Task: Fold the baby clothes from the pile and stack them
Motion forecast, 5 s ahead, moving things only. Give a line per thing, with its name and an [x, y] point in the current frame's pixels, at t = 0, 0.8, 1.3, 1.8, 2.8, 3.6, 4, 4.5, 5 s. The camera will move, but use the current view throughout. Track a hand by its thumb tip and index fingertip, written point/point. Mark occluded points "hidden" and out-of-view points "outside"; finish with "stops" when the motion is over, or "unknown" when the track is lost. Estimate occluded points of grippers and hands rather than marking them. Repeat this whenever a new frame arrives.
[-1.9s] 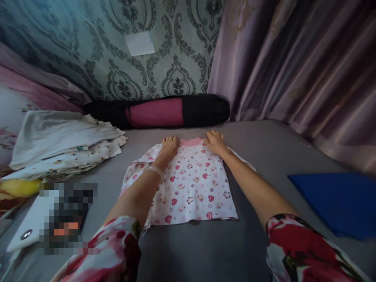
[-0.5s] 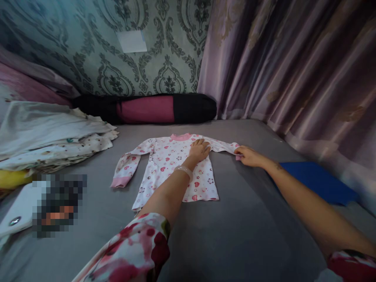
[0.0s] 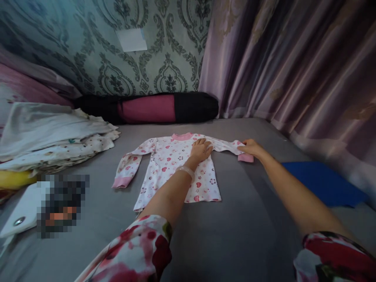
left hand: [212, 147]/[211, 144] [212, 148]/[211, 143] [212, 148]/[213, 144] [213, 148]/[213, 143] [214, 149]/[212, 142] [225, 203]/[218, 188] [220, 200]/[218, 196] [225, 197]/[222, 197] [145, 171]/[145, 168]
right hand: [235, 145]/[239, 142] [228, 159]/[231, 155] [251, 140]/[254, 140] [246, 140]/[247, 141] [214, 140]/[213, 136] [215, 153]/[209, 151] [211, 153]/[206, 153] [210, 152]/[207, 152] [193, 169]/[194, 158]

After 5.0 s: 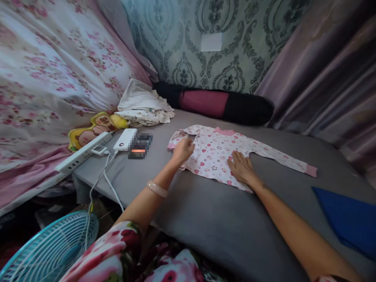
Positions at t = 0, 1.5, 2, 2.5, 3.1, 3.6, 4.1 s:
left hand: [193, 145]/[193, 144] [165, 125]/[166, 125] unknown
right hand: [228, 160]/[231, 153] [246, 156]/[249, 162] [218, 140]/[217, 143] [196, 128]/[194, 126] [190, 129]/[192, 126] [209, 132]/[214, 129] [214, 129]/[216, 126]

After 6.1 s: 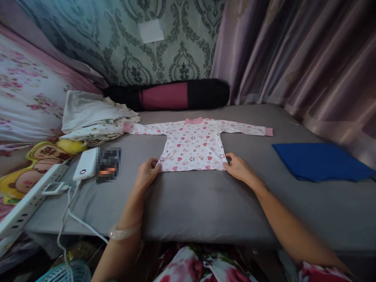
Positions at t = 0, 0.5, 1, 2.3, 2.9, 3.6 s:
left hand: [161, 164]/[160, 163] [159, 162]/[160, 164] [159, 163]/[160, 160] [180, 164]/[181, 157] stops
right hand: [225, 163]/[225, 156] [182, 159]/[180, 154] [171, 142]/[171, 136] [200, 133]/[203, 128] [197, 125]/[201, 120] [202, 133]/[206, 127]

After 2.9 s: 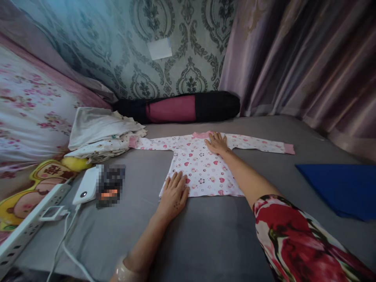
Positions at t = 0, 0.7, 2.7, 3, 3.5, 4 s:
left hand: [188, 188]/[188, 177] [187, 188]/[187, 177] [237, 146]/[232, 140] [238, 148]/[232, 138] [232, 141]/[230, 133] [193, 137]/[191, 137]
right hand: [206, 140]/[210, 133] [211, 149]/[215, 142] [272, 138]/[272, 137] [275, 129]/[275, 127] [243, 126]/[240, 124] [222, 128]/[213, 130]

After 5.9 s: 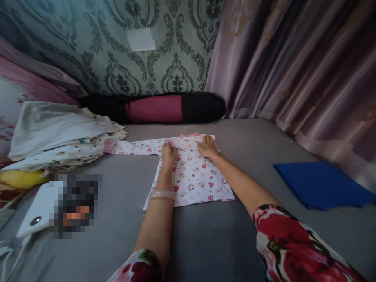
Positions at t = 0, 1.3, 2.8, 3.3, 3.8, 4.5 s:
left hand: [174, 147]/[174, 143] [179, 149]/[180, 148] [118, 158]/[116, 161] unknown
right hand: [199, 142]/[204, 136] [202, 140]/[207, 135] [138, 160]/[135, 160] [129, 156]/[128, 158] [160, 145]/[160, 147] [154, 147]/[155, 142]

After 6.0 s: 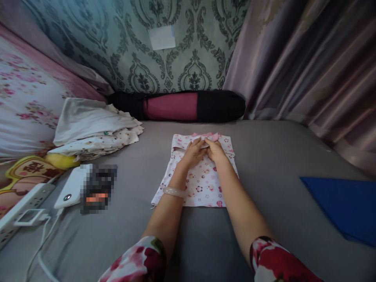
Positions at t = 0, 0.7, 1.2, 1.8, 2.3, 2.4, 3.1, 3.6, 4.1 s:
left hand: [205, 149]/[207, 141] [178, 150]/[181, 142] [183, 145]/[184, 136] [191, 146]/[191, 140] [191, 144]/[184, 139] [191, 144]/[184, 139] [188, 141]/[183, 138] [189, 142]/[182, 137] [194, 162]/[191, 151]
right hand: [202, 137]/[207, 137] [216, 140]/[219, 134] [220, 139]/[223, 131] [195, 147]/[194, 141] [203, 144]/[207, 139] [204, 144]/[208, 139] [210, 144]/[216, 138] [211, 143]/[216, 138] [206, 164]/[207, 153]

